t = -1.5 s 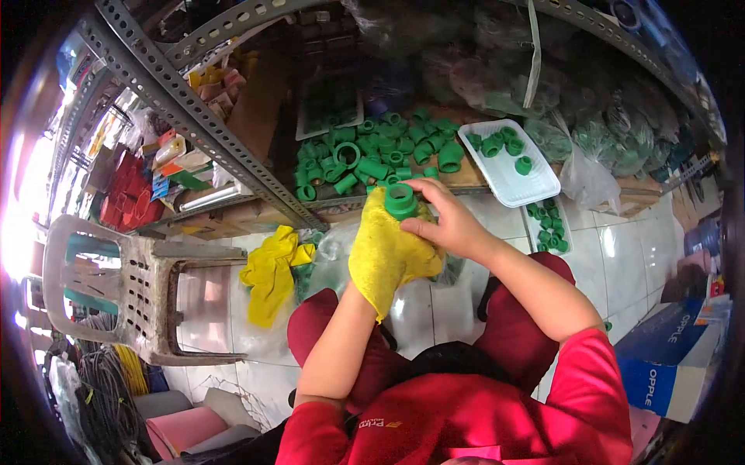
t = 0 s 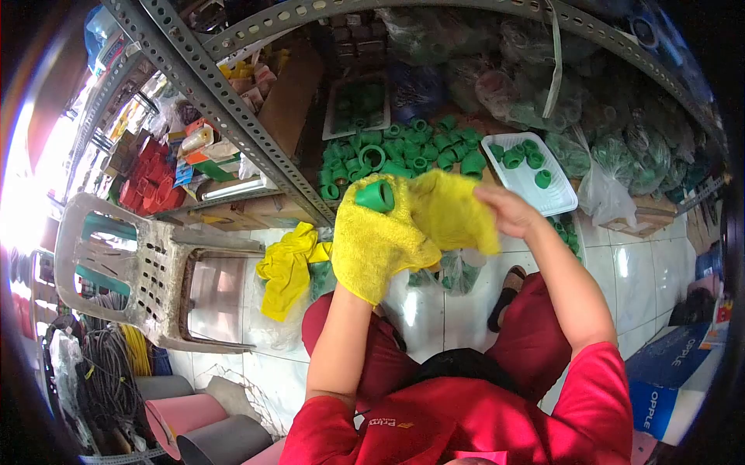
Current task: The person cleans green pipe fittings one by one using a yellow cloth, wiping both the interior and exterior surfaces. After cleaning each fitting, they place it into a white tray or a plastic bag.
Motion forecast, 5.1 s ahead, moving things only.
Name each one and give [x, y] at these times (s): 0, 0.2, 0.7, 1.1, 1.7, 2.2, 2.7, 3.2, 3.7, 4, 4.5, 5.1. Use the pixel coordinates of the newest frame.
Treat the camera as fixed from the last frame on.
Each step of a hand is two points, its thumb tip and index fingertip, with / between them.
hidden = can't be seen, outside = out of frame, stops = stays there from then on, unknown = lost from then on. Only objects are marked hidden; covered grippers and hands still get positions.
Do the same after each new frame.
yellow cleaning cloth: [402, 227] [417, 216] [428, 222] [428, 233] [413, 246] [431, 247] [417, 243] [424, 249] [419, 243] [420, 246] [431, 248] [406, 252]
green pipe reducer fitting: [375, 196] [387, 199] [388, 199] [424, 205] [422, 212] [415, 215] [409, 218] [402, 220] [397, 218] [402, 221] [417, 215] [415, 213]
small green pipe fitting: [624, 329] [624, 329] [624, 329] [624, 329] [624, 329] [624, 329] [624, 329] [550, 273] [548, 252] [557, 263] hidden hidden
small white tray of green fittings: [565, 235] [565, 235] [565, 235] [565, 235] [565, 235] [565, 235] [565, 235] [565, 235] [565, 235] [565, 235] [566, 255] [555, 248]
left hand: [429, 232]/[415, 191] [443, 215]/[425, 190] [440, 231]/[429, 207] [461, 237]/[461, 209] [413, 203]/[431, 195] [431, 247]/[433, 225] [443, 255]/[437, 226] [433, 253]/[423, 225] [429, 241]/[413, 218] [423, 232]/[421, 223] [434, 234]/[428, 215] [402, 206]/[434, 200]
right hand: [476, 194]/[460, 193] [499, 177]/[476, 163] [496, 171]/[485, 156] [461, 205]/[455, 187] [431, 238]/[438, 201] [423, 273]/[425, 230] [587, 261]/[587, 257] [523, 288]/[529, 276] [543, 267]/[545, 256] [541, 281]/[542, 275] [533, 281]/[535, 277] [431, 253]/[443, 225]

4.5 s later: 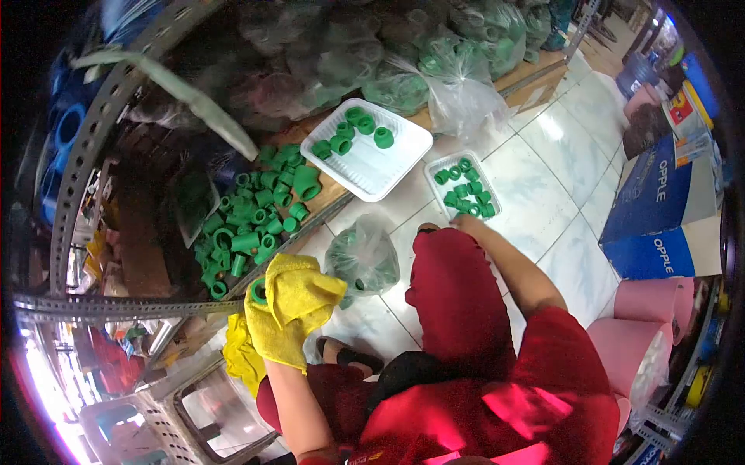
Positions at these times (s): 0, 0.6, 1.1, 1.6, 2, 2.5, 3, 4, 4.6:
yellow cleaning cloth: [291, 308] [263, 336] [261, 328] [258, 328] [265, 323] [273, 332] [285, 313] [262, 313] [259, 322]
green pipe reducer fitting: [258, 291] [243, 303] [247, 298] [269, 288] [268, 292] [269, 305] [285, 293] [256, 292] [267, 287]
small white tray of green fittings: [462, 188] [434, 200] stops
left hand: [282, 297]/[271, 280] [231, 305]/[247, 283] [243, 298]/[257, 276] [279, 300]/[264, 284] [276, 301]/[266, 282] [252, 295]/[263, 286] [294, 304]/[279, 295] [271, 298]/[245, 290] [290, 298]/[263, 278]
right hand: [448, 233]/[450, 225] [279, 327]/[273, 295] [271, 308]/[257, 296] [274, 318]/[263, 302] [284, 308]/[275, 301] [278, 296]/[263, 284] [292, 291]/[284, 271] [273, 286]/[267, 276] [285, 308]/[271, 295]

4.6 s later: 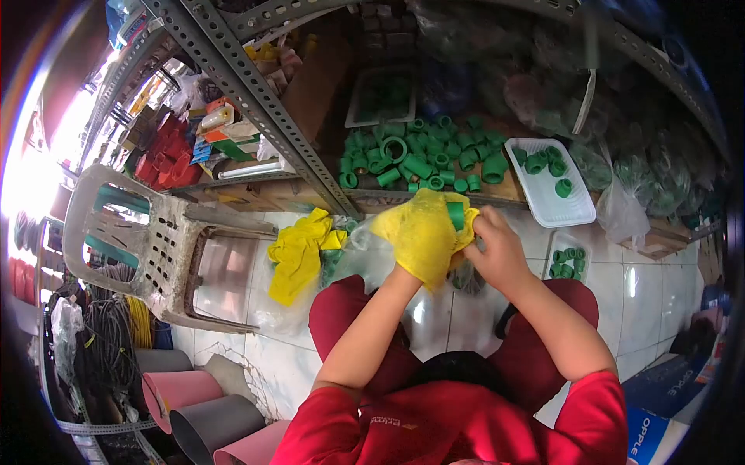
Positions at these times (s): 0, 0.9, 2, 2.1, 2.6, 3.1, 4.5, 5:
yellow cleaning cloth: [424, 235] [437, 239] [444, 239] [451, 241] [430, 245] [437, 233] [444, 244] [440, 228]
green pipe reducer fitting: [455, 215] [466, 209] [449, 208] [426, 205] [442, 220] [462, 215] [475, 221] [478, 203]
left hand: [468, 238]/[458, 207] [476, 239]/[468, 207] [456, 218]/[453, 199] [432, 208]/[440, 199] [448, 224]/[449, 209] [477, 237]/[465, 205] [444, 225]/[442, 207] [447, 238]/[453, 214]
right hand: [466, 242]/[464, 223] [465, 239]/[457, 229] [473, 227]/[464, 208] [493, 216]/[480, 199] [468, 247]/[462, 226] [476, 235]/[461, 220] [492, 203]/[472, 205] [503, 192]/[487, 186]

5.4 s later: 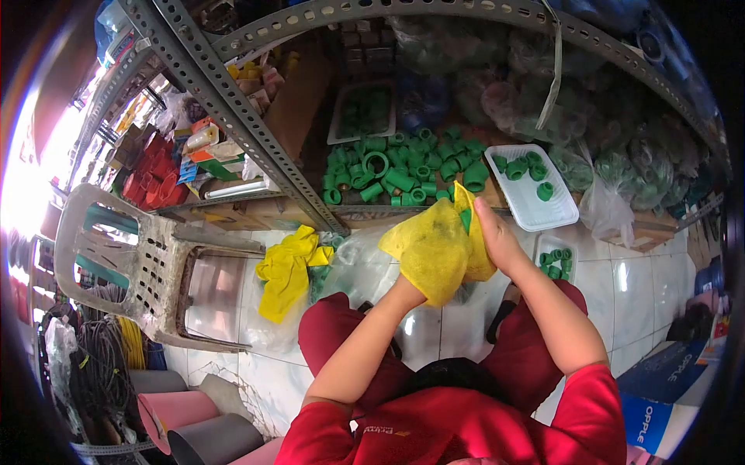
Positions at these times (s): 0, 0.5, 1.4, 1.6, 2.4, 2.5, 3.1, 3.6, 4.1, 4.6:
yellow cleaning cloth: [438, 246] [423, 242] [434, 239] [439, 240] [441, 239] [434, 240] [432, 247] [432, 246] [440, 242] [459, 249]
green pipe reducer fitting: [466, 219] [460, 221] [450, 225] [461, 232] [467, 226] [470, 228] [462, 237] [462, 225] [495, 207] [465, 225]
left hand: [451, 269]/[454, 244] [430, 236]/[431, 218] [456, 248]/[447, 223] [461, 254]/[451, 224] [463, 251]/[460, 220] [460, 257]/[457, 227] [446, 253]/[446, 227] [438, 245]/[436, 223] [427, 256]/[432, 238] [439, 256]/[433, 236]
right hand: [476, 205]/[465, 204] [448, 232]/[448, 209] [461, 221]/[453, 210] [470, 212]/[455, 208] [480, 210]/[465, 203] [484, 203]/[460, 207] [475, 213]/[458, 214] [477, 206]/[466, 202] [504, 191]/[480, 187] [485, 209]/[472, 207]

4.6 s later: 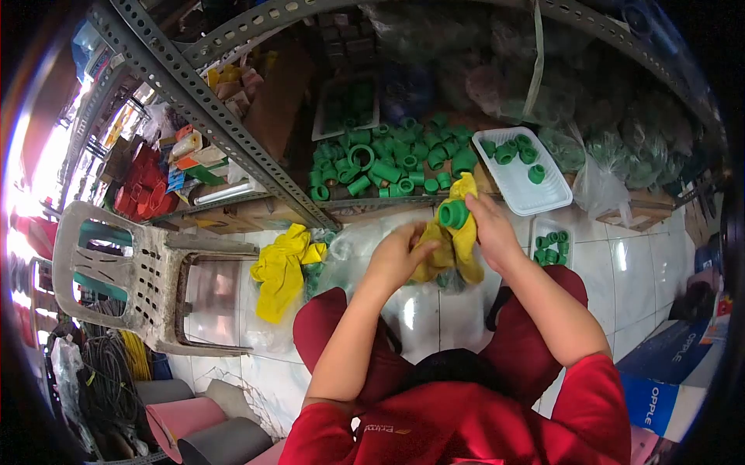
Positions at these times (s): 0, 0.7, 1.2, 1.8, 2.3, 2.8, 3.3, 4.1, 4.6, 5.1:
yellow cleaning cloth: [448, 238] [446, 219] [463, 209] [445, 239] [425, 220] [438, 226] [442, 237] [442, 242] [446, 217] [452, 257]
green pipe reducer fitting: [453, 214] [395, 211] [407, 215] [400, 229] [358, 217] [365, 201] [418, 211] [400, 202] [420, 215] [437, 212]
left hand: [428, 247]/[421, 227] [379, 203]/[416, 200] [385, 206]/[416, 195] [386, 212]/[417, 224] [340, 207]/[370, 210] [344, 202]/[370, 200] [410, 215]/[411, 199] [410, 213]/[403, 197] [414, 214]/[420, 198] [431, 229]/[419, 203]
right hand: [472, 195]/[460, 195] [466, 197]/[454, 188] [493, 184]/[474, 171] [462, 226]/[457, 198] [454, 237]/[449, 208] [471, 200]/[451, 183] [436, 245]/[436, 222] [473, 190]/[440, 193] [448, 232]/[440, 205] [461, 203]/[457, 184]

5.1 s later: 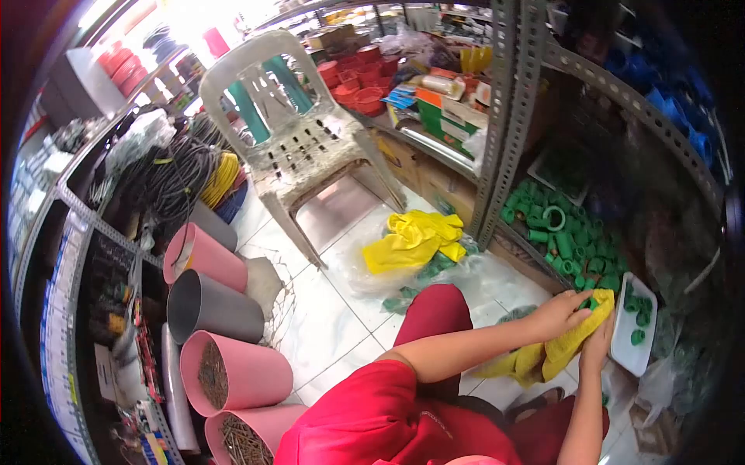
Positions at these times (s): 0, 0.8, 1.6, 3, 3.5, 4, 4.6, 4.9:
yellow cleaning cloth: [565, 343] [562, 344] [561, 327] [569, 338] [569, 336] [560, 333] [567, 299] [553, 316]
green pipe reducer fitting: [588, 305] [583, 310] hidden [592, 308] [594, 316] [587, 308] [602, 312] [582, 311]
left hand: [584, 312]/[588, 289] [577, 322]/[592, 295] [583, 287]/[583, 302] [587, 311]/[590, 290] [573, 289]/[572, 293] [575, 304]/[575, 311] [563, 253]/[575, 266] [556, 278]/[572, 283]
right hand: [603, 312]/[607, 297] [599, 313]/[595, 298] [578, 323]/[596, 301] [604, 308]/[602, 294] [615, 308]/[599, 300] [587, 321]/[602, 296] [596, 313]/[604, 306] [574, 317]/[588, 302]

